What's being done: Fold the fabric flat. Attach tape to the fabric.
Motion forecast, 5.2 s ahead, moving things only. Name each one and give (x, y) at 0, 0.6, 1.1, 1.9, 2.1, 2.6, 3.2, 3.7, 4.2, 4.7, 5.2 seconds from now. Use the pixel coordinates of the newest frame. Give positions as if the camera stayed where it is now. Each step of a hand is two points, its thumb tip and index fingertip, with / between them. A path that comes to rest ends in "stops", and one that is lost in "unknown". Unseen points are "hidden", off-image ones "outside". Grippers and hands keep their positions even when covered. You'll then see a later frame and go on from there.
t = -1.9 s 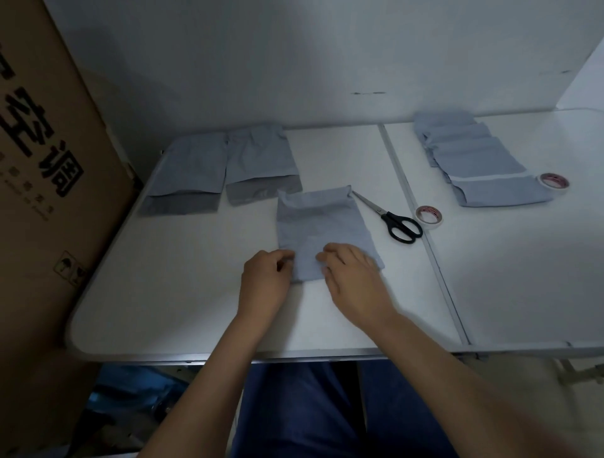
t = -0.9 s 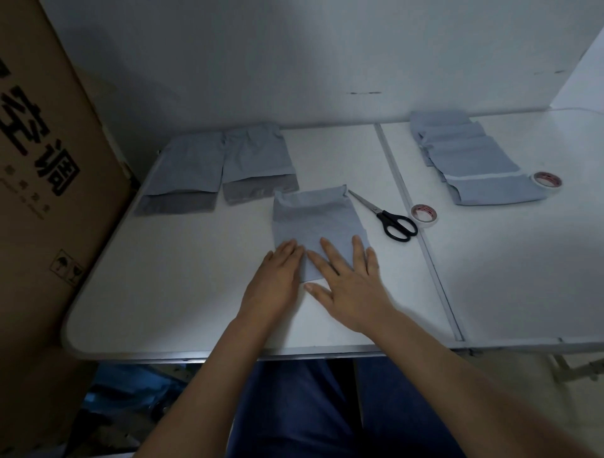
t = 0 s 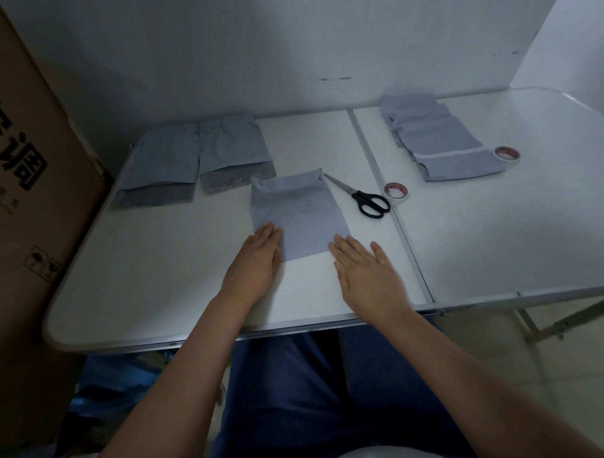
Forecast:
small white tape roll with red core: (395, 192) (395, 192) (395, 192) (395, 192) (395, 192) (399, 187) (298, 183) (277, 183) (285, 184) (292, 188) (303, 196)
left hand: (275, 245)/(275, 223) (274, 245)/(275, 220) (263, 244)/(254, 219) (280, 251)/(274, 223) (281, 247)/(276, 218) (284, 218)/(291, 207) (290, 180)/(293, 181) (276, 190)/(278, 183) (285, 186)/(278, 178) (282, 180)/(279, 183) (290, 180)/(292, 180)
right hand: (343, 263)/(332, 241) (295, 241)/(299, 218) (290, 247)/(299, 216) (302, 243)/(318, 214) (346, 217)/(349, 200) (398, 198)/(398, 192) (301, 177)/(296, 187) (285, 183)/(278, 187) (291, 188)/(285, 191) (298, 184)/(290, 188) (299, 176)/(301, 185)

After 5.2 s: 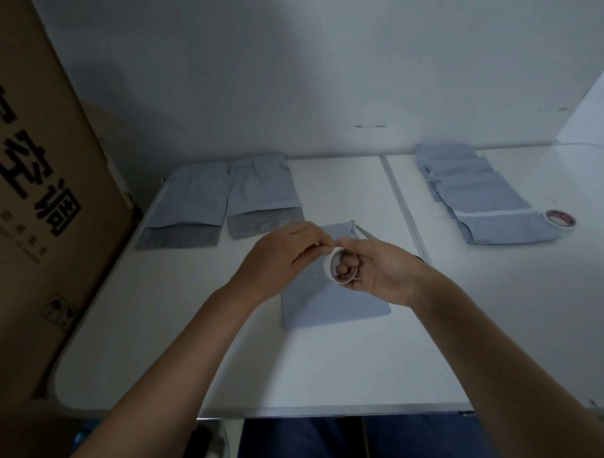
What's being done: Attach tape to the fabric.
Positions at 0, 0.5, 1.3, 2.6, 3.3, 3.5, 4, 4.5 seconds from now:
small white tape roll with red core: (342, 265) (346, 263) (319, 223) (316, 248) (324, 256) (315, 259) (320, 264) (318, 265)
left hand: (327, 246)/(329, 244) (305, 233)/(307, 236) (300, 225)/(303, 228) (289, 252)/(292, 257) (281, 261)/(278, 269) (279, 264)/(277, 274) (278, 270)/(275, 280) (280, 272)/(274, 283)
right hand: (337, 241)/(338, 250) (338, 246)/(338, 256) (336, 208)/(309, 223) (323, 230)/(318, 242) (306, 256)/(316, 258) (311, 244)/(315, 258) (304, 260)/(317, 262) (301, 264)/(316, 257)

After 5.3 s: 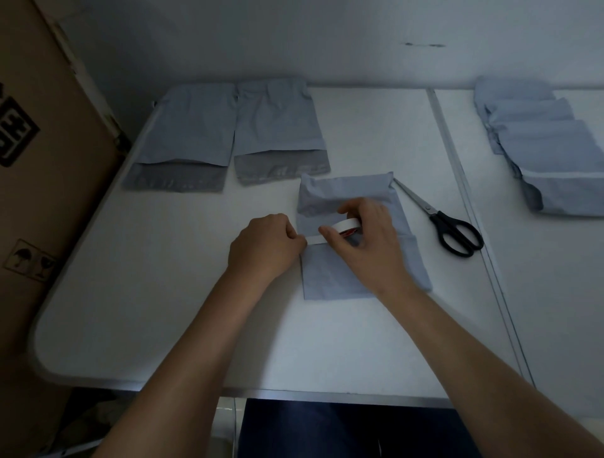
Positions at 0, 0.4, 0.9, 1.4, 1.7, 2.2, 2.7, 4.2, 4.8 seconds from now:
small white tape roll with red core: (348, 229) (348, 228) (347, 228) (344, 227) (339, 230) (348, 230) (357, 231) (363, 222) (363, 232)
left hand: (299, 232)/(289, 239) (301, 235)/(273, 249) (290, 224)/(299, 223) (309, 250)/(316, 244) (310, 252)/(316, 248) (308, 252)/(314, 248) (309, 252)/(315, 247) (308, 251)/(315, 245) (312, 249)/(330, 241)
right hand: (325, 227)/(340, 216) (325, 227)/(339, 216) (323, 227)/(338, 217) (317, 231)/(334, 232) (327, 211)/(342, 225) (331, 218)/(351, 221) (340, 221)/(357, 214) (351, 223)/(359, 211) (347, 217)/(365, 227)

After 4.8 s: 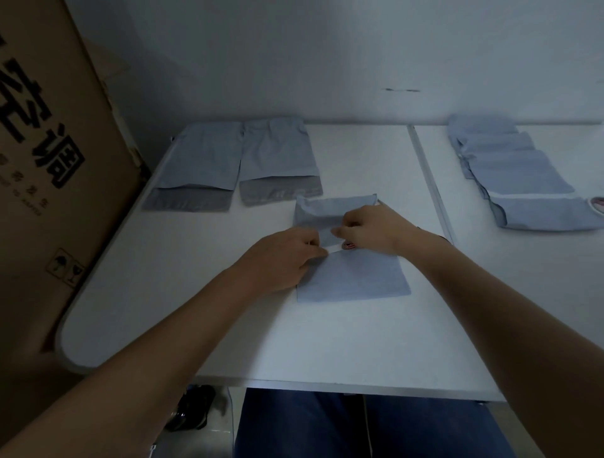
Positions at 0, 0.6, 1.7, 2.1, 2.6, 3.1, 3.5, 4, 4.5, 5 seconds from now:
small white tape roll with red core: (349, 244) (348, 243) (365, 239) (368, 239) (367, 240) (366, 242) (360, 234) (367, 237) (366, 240) (371, 241)
gray-blue fabric pouch: (347, 255) (347, 255) (347, 255) (347, 255) (347, 255) (347, 255) (356, 254) (357, 252) stops
left hand: (306, 260)/(322, 253) (322, 260)/(330, 254) (322, 259)/(329, 253) (322, 259)/(329, 253) (319, 260)/(328, 251) (322, 257)/(343, 247) (341, 253)/(344, 255) stops
right hand: (335, 231)/(350, 240) (334, 230)/(340, 233) (350, 224)/(361, 225) (353, 227)/(362, 227) (354, 231)/(362, 230) (349, 226)/(362, 233) (348, 213)/(349, 216) (351, 222)/(356, 227) (350, 226)/(359, 230) (356, 228)/(363, 230)

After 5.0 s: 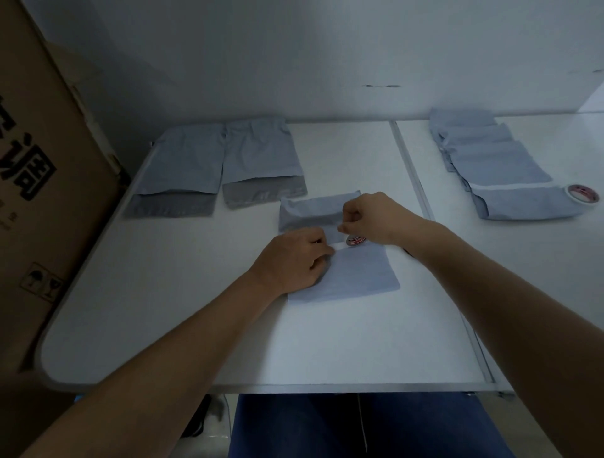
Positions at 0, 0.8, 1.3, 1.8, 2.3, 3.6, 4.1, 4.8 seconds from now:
left hand: (326, 253)/(330, 254) (327, 252)/(329, 252) (334, 258)/(347, 248) (334, 258)/(349, 246) (328, 256)/(329, 252) (327, 258)/(331, 251) (326, 258)/(331, 251) (342, 251)/(348, 247)
right hand: (340, 226)/(348, 228) (345, 226)/(353, 226) (341, 215)/(358, 229) (339, 221)/(352, 227) (343, 225)/(354, 229) (347, 227)/(357, 229) (351, 229)/(360, 231) (360, 216)/(357, 225)

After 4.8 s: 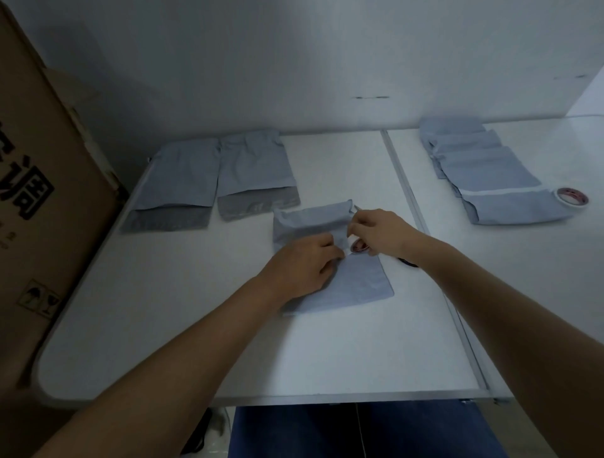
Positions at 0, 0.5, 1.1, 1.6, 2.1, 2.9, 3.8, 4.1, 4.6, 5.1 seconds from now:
small white tape roll with red core: (359, 245) (359, 241) (364, 242) (372, 242) (379, 244) (383, 249) (382, 250) (384, 247) (389, 248) (389, 249)
left hand: (334, 260)/(341, 256) (335, 263)/(346, 255) (335, 264)/(344, 255) (336, 265)/(345, 256) (335, 266)/(346, 255) (334, 267)/(346, 256) (346, 263)/(359, 253) stops
right hand: (351, 225)/(349, 234) (351, 224)/(351, 225) (351, 223)/(356, 221) (357, 224)/(363, 222) (365, 228)/(371, 228) (369, 233)/(377, 235) (366, 234)/(373, 239) (369, 231)/(376, 234) (374, 234)/(383, 235) (375, 235)/(383, 237)

